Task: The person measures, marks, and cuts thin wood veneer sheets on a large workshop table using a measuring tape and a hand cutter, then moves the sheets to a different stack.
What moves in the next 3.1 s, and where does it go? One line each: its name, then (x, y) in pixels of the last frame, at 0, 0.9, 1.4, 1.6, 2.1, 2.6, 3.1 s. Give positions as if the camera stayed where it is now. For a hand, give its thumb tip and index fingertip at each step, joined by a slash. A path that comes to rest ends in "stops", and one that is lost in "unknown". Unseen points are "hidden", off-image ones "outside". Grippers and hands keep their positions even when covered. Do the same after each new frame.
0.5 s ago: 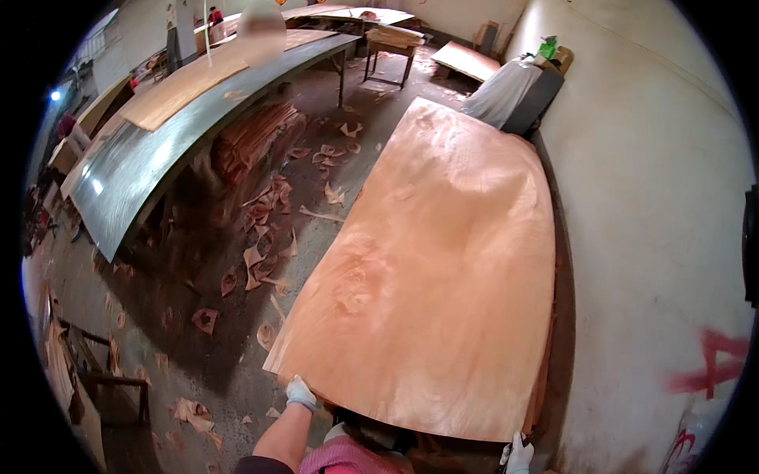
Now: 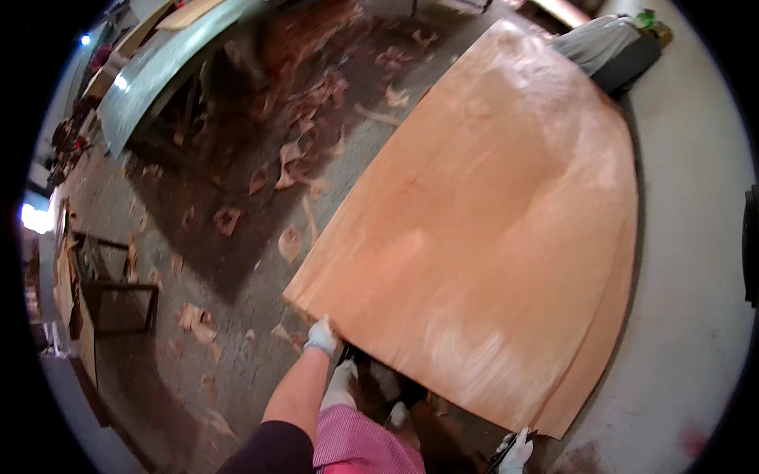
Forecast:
large thin wood veneer sheet: (484, 219) (450, 250) (468, 241) (487, 227) (536, 243) (555, 258) (536, 200)
long thin black rod: (500, 454) (482, 457) (487, 437) (482, 433) (552, 399) (600, 367) (546, 214)
left hand: (325, 311)/(332, 311) (332, 326)/(332, 326) (336, 321)/(331, 323) (389, 355)/(391, 335) (396, 362)/(400, 338) (399, 357)/(399, 335) (336, 368)/(331, 360)
right hand: (525, 428)/(515, 436) (512, 424)/(506, 427) (507, 425)/(502, 424) (502, 425)/(496, 423) (457, 432)/(453, 438) outside (480, 426)/(471, 426)

